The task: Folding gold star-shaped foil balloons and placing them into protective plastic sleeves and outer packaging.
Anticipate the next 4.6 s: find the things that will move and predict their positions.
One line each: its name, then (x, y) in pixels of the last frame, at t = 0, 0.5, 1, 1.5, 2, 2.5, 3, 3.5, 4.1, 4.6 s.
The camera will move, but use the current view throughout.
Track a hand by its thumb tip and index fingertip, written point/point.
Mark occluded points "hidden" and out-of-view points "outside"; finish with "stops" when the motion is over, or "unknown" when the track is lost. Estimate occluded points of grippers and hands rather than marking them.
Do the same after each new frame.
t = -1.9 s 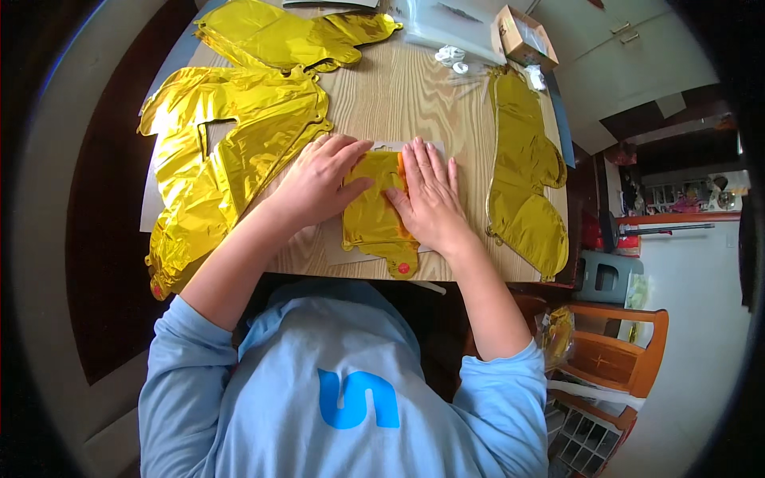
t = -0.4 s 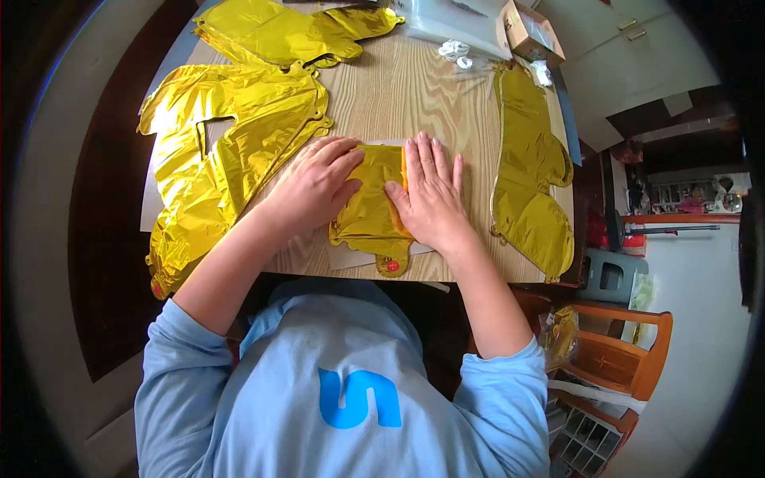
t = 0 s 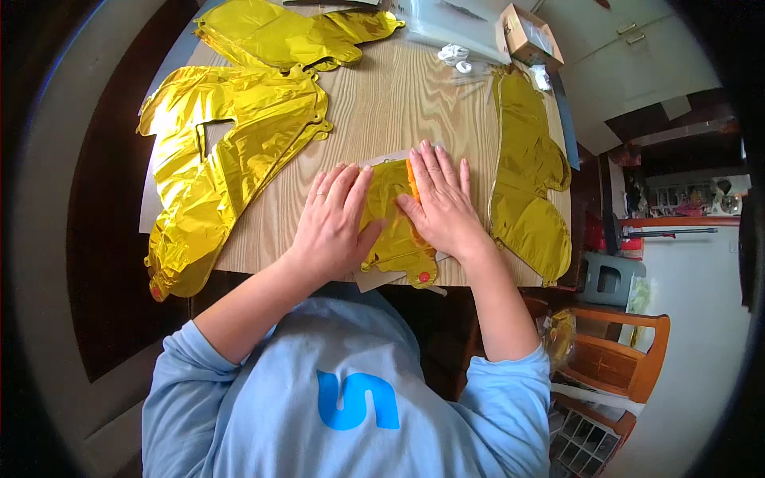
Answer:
left hand: (378, 222)/(368, 167) (373, 200)/(372, 161) (374, 204)/(393, 167) (374, 222)/(382, 170) (379, 226)/(377, 168) (380, 227)/(381, 166) (377, 230)/(375, 167) (361, 214)/(351, 150) (389, 226)/(364, 162) (387, 231)/(374, 163)

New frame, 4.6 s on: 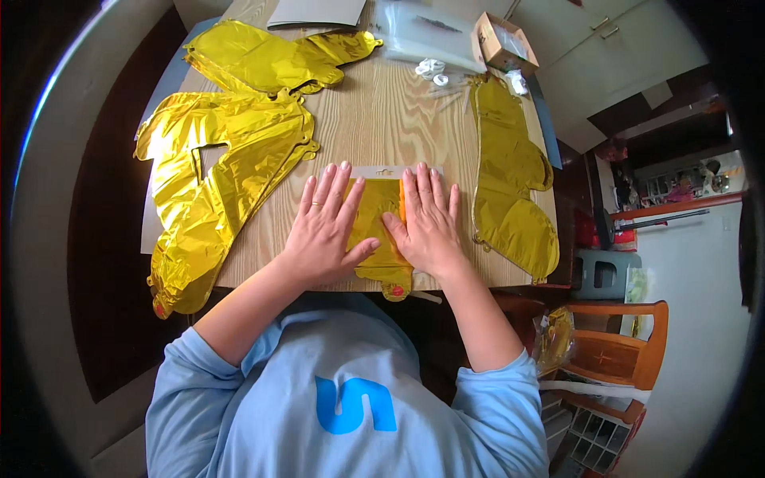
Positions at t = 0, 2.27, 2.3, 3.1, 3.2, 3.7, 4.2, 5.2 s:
folded gold foil balloon: (377, 225) (390, 214) (389, 214) (388, 210) (390, 207) (391, 208) (386, 218) (382, 224)
left hand: (375, 242)/(359, 179) (337, 219)/(355, 201) (335, 216)/(355, 199) (337, 210)/(349, 199) (339, 207)/(347, 198) (338, 222)/(354, 209) (340, 236)/(358, 220) (336, 193)/(347, 157)
right hand: (386, 214)/(412, 169) (410, 266)/(415, 248) (408, 259)/(412, 233) (410, 257)/(411, 249) (408, 230)/(413, 220) (420, 202)/(435, 185) (417, 207)/(423, 176) (388, 223)/(409, 180)

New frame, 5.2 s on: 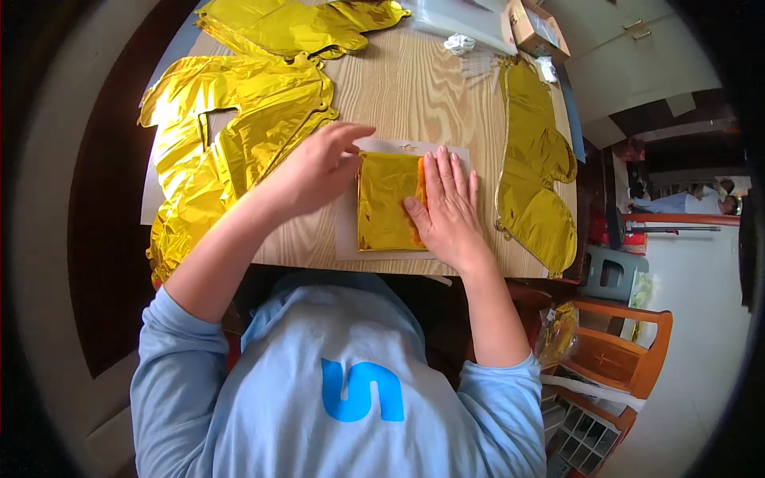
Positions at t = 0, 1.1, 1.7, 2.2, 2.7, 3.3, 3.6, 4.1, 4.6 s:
left hand: (354, 164)/(368, 126) (345, 153)/(357, 127) (400, 212)/(393, 162) (392, 224)/(369, 160) (388, 227)/(363, 162) (396, 233)/(370, 162) (400, 236)/(371, 165) (398, 236)/(370, 165) (398, 245)/(374, 172)
right hand: (407, 200)/(432, 156) (396, 203)/(426, 157) (397, 206)/(425, 158) (398, 203)/(429, 159) (391, 192)/(423, 150) (399, 198)/(432, 155) unknown

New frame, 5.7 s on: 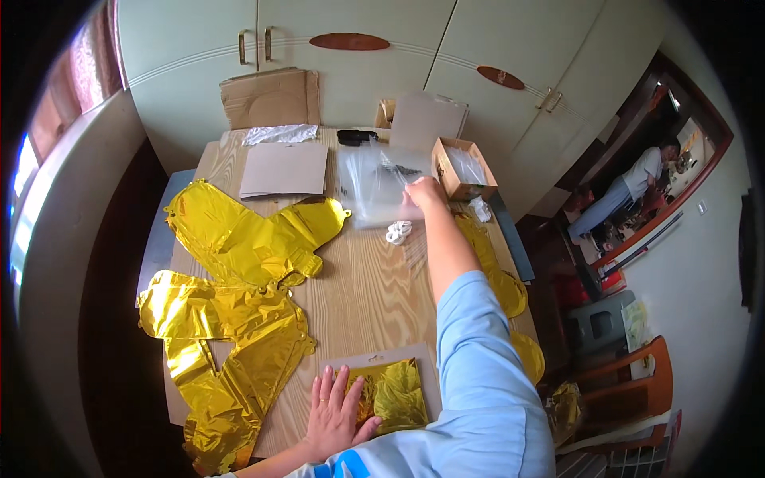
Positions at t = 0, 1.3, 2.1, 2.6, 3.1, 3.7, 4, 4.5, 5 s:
folded gold foil balloon: (382, 398) (379, 400) (377, 431) (376, 419) (390, 428) (370, 454) (379, 436) (378, 426) (378, 422)
cardboard backing card: (382, 397) (380, 400) (377, 430) (376, 419) (390, 427) (369, 454) (380, 435) (379, 425) (377, 420)
clear plastic sleeve with warning text: (382, 185) (344, 328) (345, 332) (344, 332) (349, 337) (350, 358) (336, 366) (348, 373) (361, 400)
left hand: (380, 421)/(357, 381) (300, 331)/(308, 314) (306, 337)/(317, 318) (314, 351)/(325, 335) (323, 366)/(334, 349) (346, 380)/(346, 376) (348, 388)/(348, 382) (351, 399)/(361, 385) (364, 436)/(366, 426)
right hand: (404, 186)/(411, 189) (364, 332)/(371, 323) (397, 405)/(403, 385) (395, 440)/(381, 430) (411, 443)/(404, 434) (394, 460)/(390, 448) (400, 446)/(399, 436) (392, 442)/(388, 435) (385, 442)/(381, 433)

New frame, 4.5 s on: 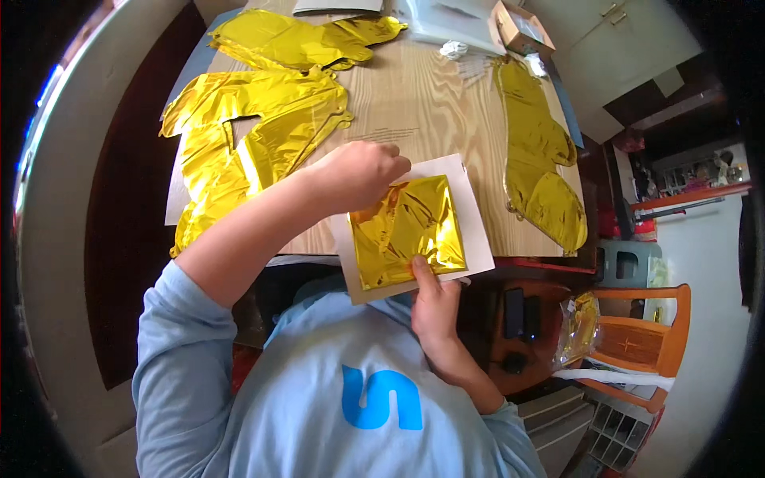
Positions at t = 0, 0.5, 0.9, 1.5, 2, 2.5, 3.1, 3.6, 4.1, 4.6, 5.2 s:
folded gold foil balloon: (406, 232) (407, 230) (397, 231) (388, 231) (369, 270) (379, 303) (378, 289) (379, 281) (384, 275) (390, 280) (380, 287)
cardboard backing card: (409, 229) (406, 226) (393, 228) (388, 228) (371, 266) (381, 293) (379, 281) (381, 275) (386, 268) (391, 273) (381, 278)
clear plastic sleeve with warning text: (385, 153) (396, 171) (385, 182) (388, 194) (371, 243) (383, 283) (380, 275) (382, 272) (386, 266) (390, 270) (380, 279)
left hand: (382, 187)/(397, 173) (390, 227)/(396, 212) (368, 233)/(384, 211) (349, 240)/(359, 224) (330, 230)/(338, 224) (340, 265)/(351, 253) (320, 248)/(315, 214) (329, 266)/(312, 214) (342, 297)/(316, 216) (336, 284)/(330, 229) (316, 274)/(324, 246)
right hand: (419, 257)/(415, 251) (411, 259)/(407, 250) (404, 260)/(401, 243) (406, 264)/(395, 256) (451, 302)/(424, 285) (457, 262)/(436, 258) (458, 254)/(435, 254) (454, 258)/(436, 252) (431, 302)/(446, 254) (467, 241)/(448, 237) (446, 280)/(428, 292)

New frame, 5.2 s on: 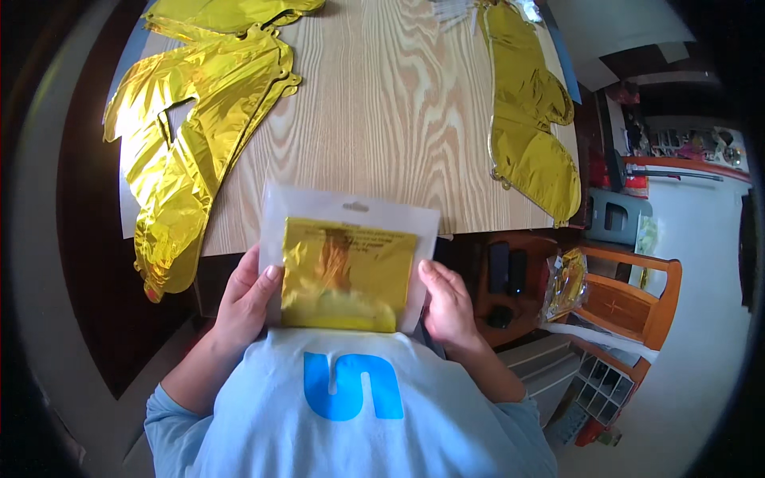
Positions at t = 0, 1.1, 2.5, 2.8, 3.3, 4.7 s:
folded gold foil balloon: (347, 275) (353, 214) (362, 197) (359, 196) (355, 199) (369, 193)
cardboard backing card: (347, 265) (351, 210) (359, 192) (356, 191) (351, 195) (366, 188)
clear plastic sleeve with warning text: (347, 265) (351, 213) (359, 196) (356, 194) (351, 198) (366, 192)
left hand: (276, 270)/(283, 233) (313, 292)/(277, 208) (327, 268)/(304, 206) (302, 278)/(281, 210) (406, 196)/(402, 132) (366, 194)/(350, 120)
right hand: (421, 260)/(401, 273) (415, 282)/(411, 255) (388, 257)/(380, 254) (381, 258)/(372, 253) (375, 256)/(366, 252) (383, 253)/(375, 255)

